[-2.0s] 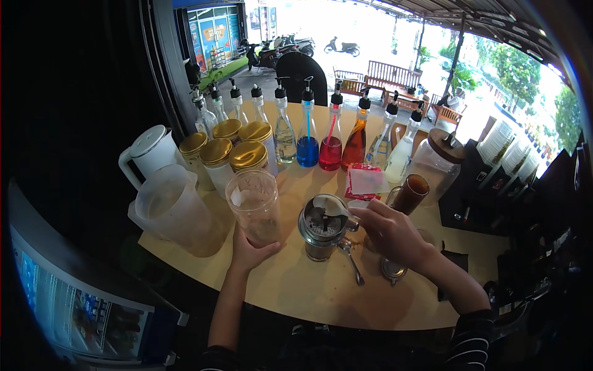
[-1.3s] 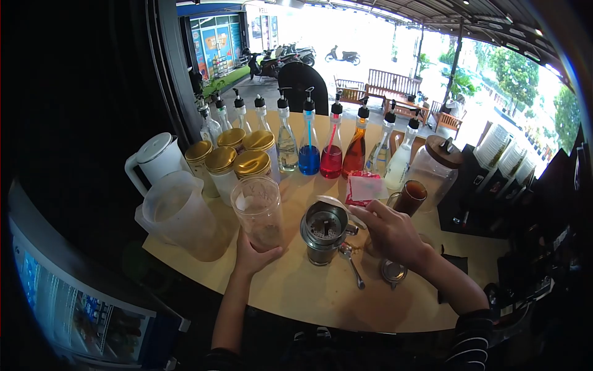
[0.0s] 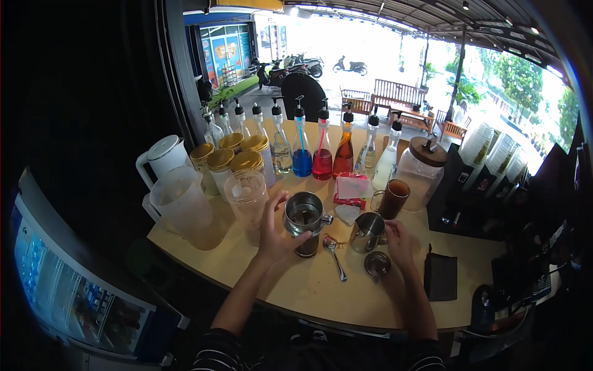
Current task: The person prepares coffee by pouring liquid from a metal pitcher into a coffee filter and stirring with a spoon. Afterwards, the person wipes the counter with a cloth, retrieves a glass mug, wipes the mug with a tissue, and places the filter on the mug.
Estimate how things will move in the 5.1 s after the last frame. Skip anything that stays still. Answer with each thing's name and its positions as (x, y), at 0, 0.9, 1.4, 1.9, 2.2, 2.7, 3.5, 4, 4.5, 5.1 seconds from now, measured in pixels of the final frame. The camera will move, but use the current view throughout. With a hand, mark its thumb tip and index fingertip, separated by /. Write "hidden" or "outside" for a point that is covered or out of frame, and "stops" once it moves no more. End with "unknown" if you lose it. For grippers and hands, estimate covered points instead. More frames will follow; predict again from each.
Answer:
small metal pitcher: (367, 232) (366, 216) (322, 186) (302, 182) (300, 180) (306, 177) (320, 174) (367, 220) (366, 226) (355, 231)
metal spoon: (336, 259) (336, 259) (336, 259) (336, 259) (336, 259) (336, 259) (336, 259) (336, 259) (336, 259) (332, 247)
left hand: (305, 228)/(282, 194) (318, 232)/(299, 199) stops
right hand: (387, 226)/(386, 222) (386, 208)/(388, 210) (341, 174)/(349, 174) (323, 172)/(334, 167) (320, 171)/(328, 169) (326, 168)/(335, 165) (342, 165)/(355, 164) (390, 209)/(395, 212) (386, 223)/(388, 224) (335, 260)/(340, 256)

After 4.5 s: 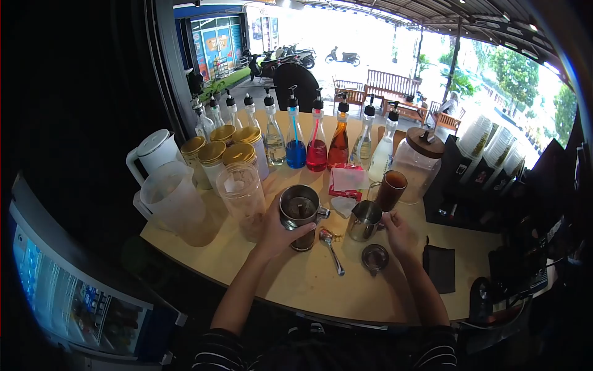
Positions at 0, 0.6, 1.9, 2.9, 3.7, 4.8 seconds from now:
small metal pitcher: (364, 220) (354, 238) stops
metal spoon: (333, 251) (329, 241) (304, 199) (301, 200) (305, 199) (306, 199)
right hand: (383, 215)/(385, 216) (332, 253)/(337, 249) (319, 209)/(317, 206) (317, 210)/(311, 201) (324, 212)/(317, 207) (322, 207)/(315, 202)

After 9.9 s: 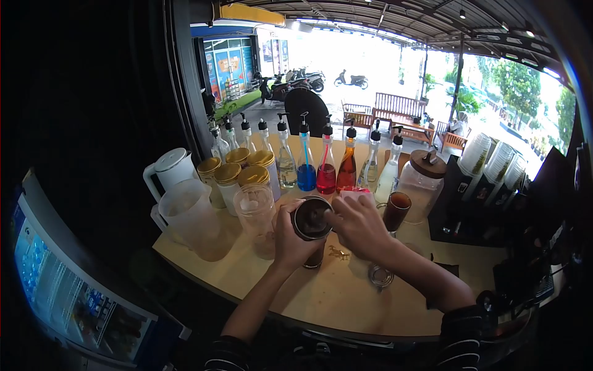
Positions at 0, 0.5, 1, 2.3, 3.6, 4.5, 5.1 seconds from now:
small metal pitcher: (363, 252) (363, 252) (363, 252) (363, 252) (363, 252) (370, 234) (331, 190)
metal spoon: (322, 216) (324, 215) (324, 213) (321, 215) (322, 208) (286, 209) (286, 208)
left hand: (327, 235)/(300, 204) (329, 236)/(302, 207) (330, 235)/(307, 204) (317, 240)/(310, 200) (320, 216)/(319, 208) (286, 209)/(287, 204) (283, 208)/(286, 205)
right hand: (336, 225)/(330, 216) (335, 223)/(332, 214) (337, 219)/(334, 210) (333, 223)/(331, 220) (330, 212)/(327, 205) (386, 228)/(386, 232) (340, 179)/(351, 177)

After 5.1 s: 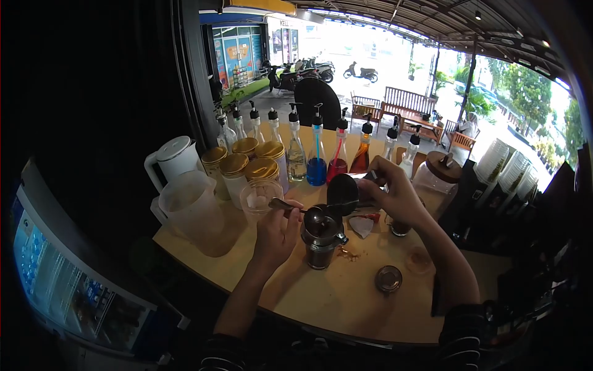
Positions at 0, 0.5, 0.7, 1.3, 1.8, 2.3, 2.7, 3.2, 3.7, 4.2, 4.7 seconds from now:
small metal pitcher: (351, 194) (336, 190) (336, 191) (337, 193) (340, 188) (354, 188) (344, 195) (355, 199) (379, 231) (376, 243) (378, 248)
metal spoon: (298, 210) (298, 209) (299, 209) (292, 204) (288, 207) (293, 211) (302, 214) (304, 215) (296, 216) (308, 222) (336, 228)
left hand: (296, 210)/(299, 206) (296, 210)/(298, 205) (298, 210)/(299, 205) (291, 207)/(292, 200) (287, 211)/(288, 204) (292, 213)/(292, 207) (300, 217)/(300, 211) (300, 218)/(302, 212) (295, 217)/(299, 212) (302, 221)/(306, 216) (333, 234)/(332, 225)
right hand: (360, 182)/(372, 180) (342, 181)/(359, 176) (342, 182)/(351, 176) (344, 184)/(354, 176) (344, 178)/(359, 173) (362, 178)/(377, 176) (349, 186)/(363, 180) (363, 189)/(376, 183) (391, 220)/(400, 224) (393, 237)/(395, 238) (342, 234)/(340, 224)

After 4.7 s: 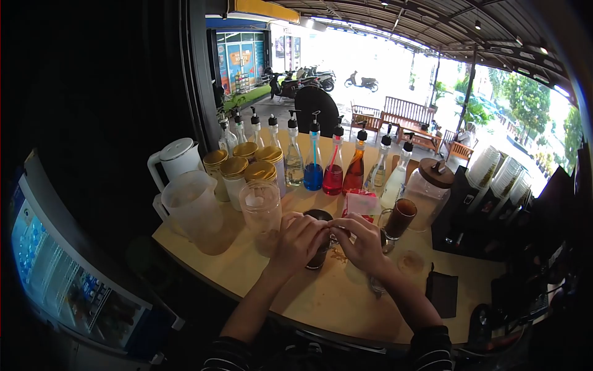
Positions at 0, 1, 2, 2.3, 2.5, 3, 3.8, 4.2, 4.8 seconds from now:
metal spoon: (328, 225) (333, 225) (338, 211) (380, 207) (376, 231) (342, 266) (338, 270) stops
metal coffee filter: (318, 221) (320, 220) (315, 215) (313, 212) (314, 208) (316, 213) (317, 218) (316, 217) (318, 229)
left hand: (325, 232)/(325, 223) (330, 238)/(308, 202) (317, 236)/(312, 195) (322, 231)/(307, 191) (321, 226)/(308, 190) (323, 229)/(308, 193) (313, 238)/(313, 202) (318, 234)/(305, 197) (326, 243)/(308, 208)
right hand: (333, 231)/(331, 222) (337, 227)/(337, 223) (349, 204)/(342, 208) (406, 202)/(396, 205) (386, 231)/(379, 232) (345, 276)/(341, 269) (345, 282)/(338, 278) (347, 282)/(340, 276) (359, 267)/(356, 261)

